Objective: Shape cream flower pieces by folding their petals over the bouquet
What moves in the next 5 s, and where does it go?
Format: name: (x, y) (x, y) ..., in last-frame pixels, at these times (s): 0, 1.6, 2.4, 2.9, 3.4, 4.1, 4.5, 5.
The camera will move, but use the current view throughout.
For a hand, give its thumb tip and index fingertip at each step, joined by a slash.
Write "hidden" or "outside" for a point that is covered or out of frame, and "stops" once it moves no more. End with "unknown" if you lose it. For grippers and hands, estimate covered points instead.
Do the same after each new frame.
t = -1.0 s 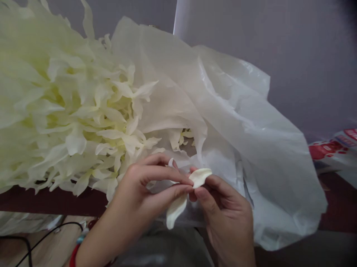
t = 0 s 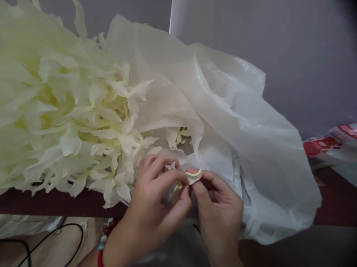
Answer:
stack of cream three-petal flower pieces: (189, 179) (189, 180) (187, 174) (190, 178) (183, 185) (178, 186) (181, 179) (182, 179)
left hand: (181, 184)/(190, 188) (184, 192)/(196, 194) unknown
right hand: (190, 175)/(188, 176) (191, 176)/(182, 181) (192, 162)/(186, 165) (195, 165)/(191, 157) (182, 180)/(181, 169) (175, 185)/(178, 174) (183, 184)/(176, 177) (185, 179)/(179, 176)

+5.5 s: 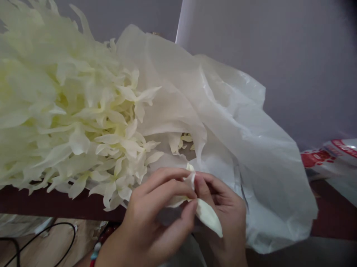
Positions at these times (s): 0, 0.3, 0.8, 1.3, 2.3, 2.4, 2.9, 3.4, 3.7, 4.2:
stack of cream three-petal flower pieces: (196, 198) (191, 190) (192, 184) (197, 185) (199, 183) (195, 178) (189, 176) (206, 192) (205, 198) (206, 195)
left hand: (189, 202)/(198, 199) (186, 189)/(196, 199) (191, 188)/(198, 187) (188, 187)/(195, 196) (194, 198)/(204, 199) (190, 195)/(203, 195) (187, 192)/(202, 185) (200, 197)/(208, 201) (203, 201)/(219, 208) (193, 197)/(203, 207)
right hand: (192, 175)/(184, 181) (208, 177)/(190, 171) (191, 185)/(184, 178) (187, 188)/(183, 184) (204, 176)/(206, 180) (208, 186)/(202, 187) (196, 190)/(201, 172) (208, 193)/(207, 185) (207, 199)/(204, 188) (200, 198)/(202, 189)

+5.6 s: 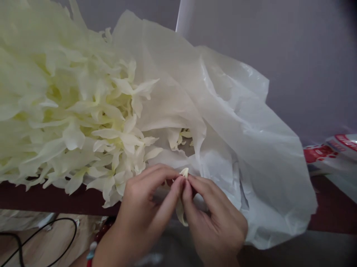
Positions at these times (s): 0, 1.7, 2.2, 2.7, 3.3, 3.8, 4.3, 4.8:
stack of cream three-petal flower pieces: (184, 181) (192, 184) (194, 182) (192, 190) (188, 195) (189, 183) (189, 181) (187, 178)
right hand: (188, 182)/(179, 181) (195, 167)/(195, 180) (203, 168)/(190, 161) (196, 177)/(183, 163) (193, 185)/(181, 176) (187, 184)/(175, 177) (192, 175)/(179, 177) (189, 180)/(185, 177)

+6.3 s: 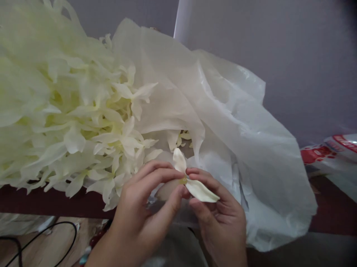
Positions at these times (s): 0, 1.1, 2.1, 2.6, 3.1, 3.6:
stack of cream three-petal flower pieces: (187, 182) (188, 207) (192, 214) (191, 210) (187, 207) (189, 203)
left hand: (181, 184)/(188, 180) (189, 208)/(191, 212) (175, 218)/(196, 222) (181, 215)/(187, 215) (175, 191)/(175, 202) (182, 193)/(168, 200)
right hand: (189, 195)/(194, 179) (193, 204)/(183, 196) (193, 192)/(179, 187) (193, 190)/(176, 186) (189, 207)/(183, 184) (185, 194)/(189, 180)

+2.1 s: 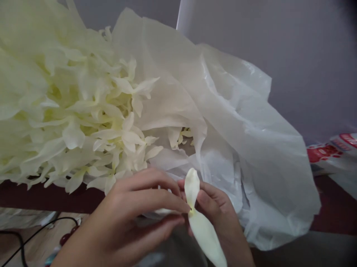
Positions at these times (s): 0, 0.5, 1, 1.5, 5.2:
stack of cream three-petal flower pieces: (193, 211) (192, 207) (188, 205) (190, 200) (178, 186)
left hand: (176, 216)/(197, 219) (182, 213)/(188, 213) (176, 189)/(175, 199) (183, 190)/(169, 197) (174, 193)/(176, 196)
right hand: (195, 190)/(180, 184) (194, 188)/(177, 183) (190, 205)/(184, 181) (185, 192)/(190, 178) (179, 185)/(186, 171)

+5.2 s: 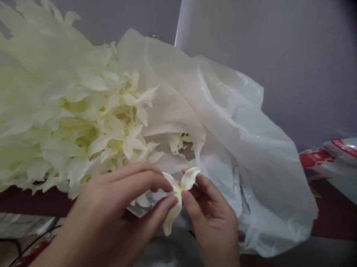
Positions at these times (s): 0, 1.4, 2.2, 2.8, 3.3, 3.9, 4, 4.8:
stack of cream three-petal flower pieces: (179, 191) (184, 189) (186, 184) (185, 179) (190, 183) (189, 202) (190, 205) (188, 188)
left hand: (175, 196)/(177, 200) (183, 188)/(187, 198) (185, 184)/(190, 192) (180, 181)/(187, 187) (181, 188)/(189, 195) (186, 205)/(196, 192) (183, 202)/(194, 207) (186, 190)/(197, 193)
right hand: (180, 189)/(186, 176) (189, 188)/(179, 191) (191, 180)/(183, 182) (187, 184)/(181, 182) (193, 179)/(186, 182) (186, 177)/(180, 177) (187, 177)/(182, 174) (187, 185)/(172, 180)

